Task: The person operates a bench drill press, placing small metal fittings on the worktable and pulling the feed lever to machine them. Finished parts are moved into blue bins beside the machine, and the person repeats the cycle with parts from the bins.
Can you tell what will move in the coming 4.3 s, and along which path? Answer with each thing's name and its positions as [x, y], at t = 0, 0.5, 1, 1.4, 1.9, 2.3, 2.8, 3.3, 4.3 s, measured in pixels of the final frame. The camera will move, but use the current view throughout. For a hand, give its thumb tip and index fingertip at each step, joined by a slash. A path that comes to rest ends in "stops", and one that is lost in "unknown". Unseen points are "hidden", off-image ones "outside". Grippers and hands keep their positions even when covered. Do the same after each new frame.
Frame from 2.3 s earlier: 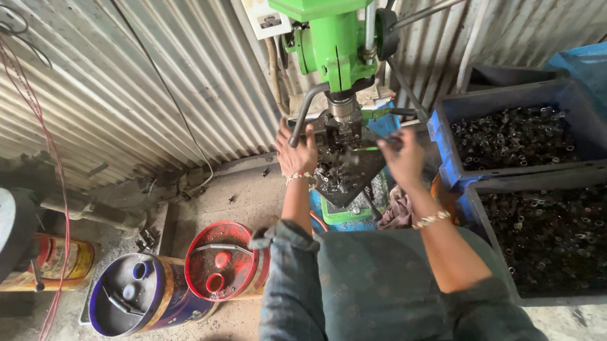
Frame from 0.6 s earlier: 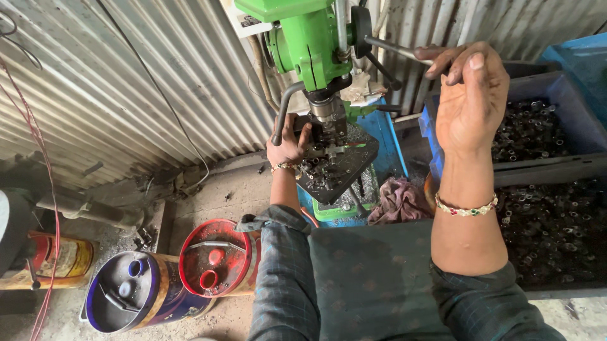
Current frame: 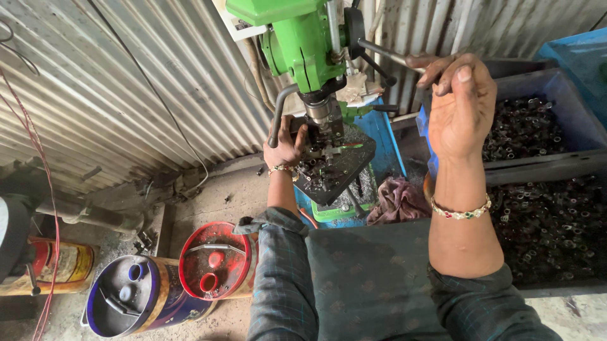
drill press feed lever: [394, 56] [394, 58] [394, 60] [381, 92] [392, 12] [392, 12] [392, 12] [392, 12] hidden
small green-tipped jig lever: [342, 148] [342, 148] [342, 148] [342, 148] [342, 148] [345, 147] [349, 147] [355, 146] [314, 169]
left hand: [306, 124]/[292, 118] [306, 124]/[292, 118] [306, 125]/[291, 117] [300, 130]/[285, 122] [293, 145]/[269, 141] [299, 137]/[267, 143] [285, 135]/[256, 148] [305, 143]/[280, 142] [299, 127]/[268, 136]
right hand: [466, 69]/[446, 94] [466, 78]/[444, 99] [464, 80]/[443, 103] [436, 108]/[421, 127] [372, 150]/[372, 141] [332, 147]/[337, 127] [340, 164]/[340, 160] [369, 156]/[372, 145] [346, 153]/[345, 141]

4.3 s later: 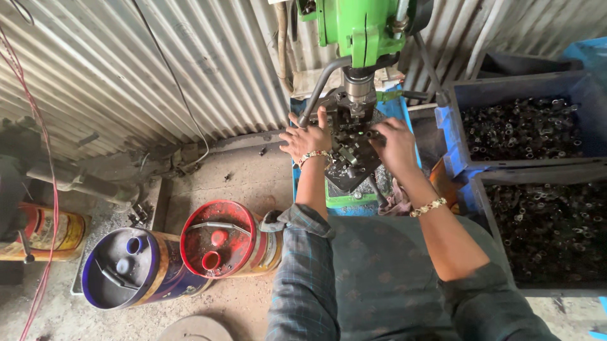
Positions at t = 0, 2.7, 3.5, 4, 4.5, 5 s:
drill press feed lever: hidden hidden outside outside outside [476, 5]
left hand: [323, 108]/[287, 115] outside outside [319, 114]/[277, 109] [326, 105]/[303, 83] [326, 102]/[309, 96]

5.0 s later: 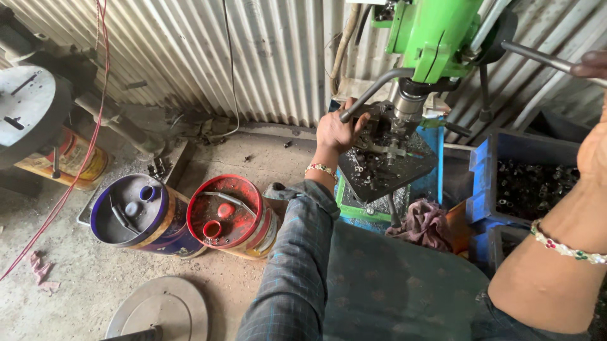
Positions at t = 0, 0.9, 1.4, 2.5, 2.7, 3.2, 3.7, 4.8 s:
drill press feed lever: [548, 60] [569, 74] [572, 74] [559, 81] [552, 83] [564, 57] [577, 29] [577, 29]
left hand: [369, 113]/[353, 104] [367, 114]/[349, 99] [367, 114]/[348, 101] [369, 114]/[349, 102] [369, 114]/[349, 101] [364, 112]/[350, 99] [358, 120]/[323, 111] [361, 124]/[327, 111]
right hand: outside/[588, 88] outside/[590, 90] outside/[590, 88] [603, 111]/[579, 102] [600, 116]/[579, 105] [544, 158]/[563, 141] [403, 141]/[411, 127] [399, 171]/[404, 154]

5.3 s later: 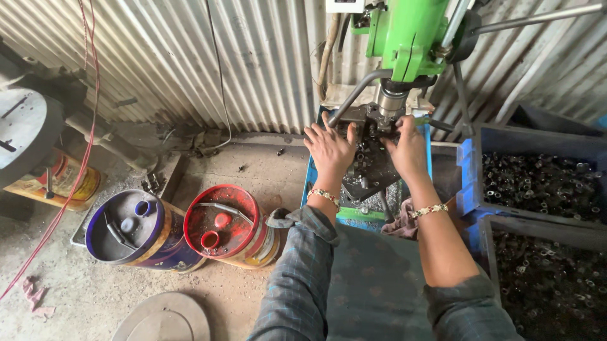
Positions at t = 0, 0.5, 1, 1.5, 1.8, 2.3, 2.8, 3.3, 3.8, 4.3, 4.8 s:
drill press feed lever: [536, 20] [536, 20] [512, 50] [511, 59] [516, 61] [512, 65] [506, 66] [505, 65] [498, 78] [538, 15] [538, 15]
left hand: [353, 124]/[320, 112] [363, 115]/[347, 104] [367, 116]/[349, 101] [365, 117]/[350, 94] [365, 116]/[350, 95] [365, 116]/[350, 95] [365, 116]/[349, 96] [368, 115]/[352, 99] [369, 110]/[347, 99] [363, 111]/[340, 91] [347, 123]/[315, 114]
right hand: [380, 138]/[398, 118] [538, 136]/[543, 138] [594, 62]/[578, 85] [605, 84]/[565, 111] [605, 86]/[559, 114] [598, 93]/[547, 124] [596, 100]/[546, 130] [596, 102]/[548, 128] [578, 111]/[536, 134] [441, 151]/[444, 139] [382, 142]/[385, 138]

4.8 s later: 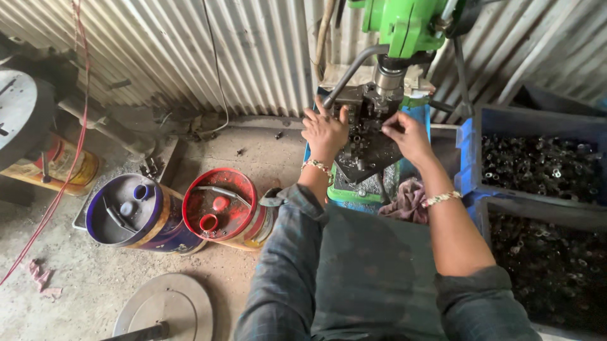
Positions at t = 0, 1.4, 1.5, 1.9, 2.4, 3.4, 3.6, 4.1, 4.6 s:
drill press feed lever: outside outside outside outside outside [510, 32] [507, 34] [507, 36] [505, 39]
left hand: [344, 105]/[310, 95] [347, 105]/[315, 92] [347, 105]/[316, 92] [351, 101]/[327, 75] [364, 102]/[351, 77] stops
right hand: [378, 124]/[381, 121] [382, 112]/[384, 107] [381, 110]/[384, 104] [420, 116]/[420, 115] unknown

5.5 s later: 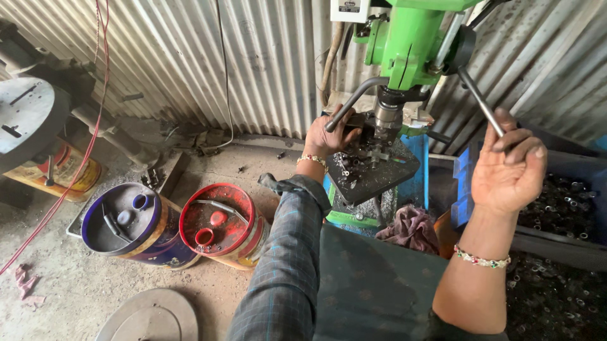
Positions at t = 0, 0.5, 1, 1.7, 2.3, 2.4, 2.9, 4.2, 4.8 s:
drill press feed lever: [482, 104] [513, 42] [513, 42] [513, 42] [513, 42] [513, 42] [513, 42] hidden [509, 84]
small green-tipped jig lever: hidden hidden [390, 160] [358, 176] stops
small dark metal fitting: hidden hidden hidden hidden [387, 166] [385, 161] [378, 151] hidden hidden
left hand: [363, 127]/[352, 102] [345, 136]/[312, 129] [346, 136]/[315, 130] [347, 134]/[316, 130] [348, 134]/[318, 130] [348, 134]/[320, 131] [349, 135]/[320, 132] [355, 125]/[342, 108] [353, 126]/[339, 108]
right hand: [545, 144]/[517, 157] [389, 150]/[396, 136] [450, 170]/[458, 159] [360, 184]/[366, 166] [379, 161]/[383, 152] [380, 156]/[382, 148] [377, 142]/[375, 133] unknown

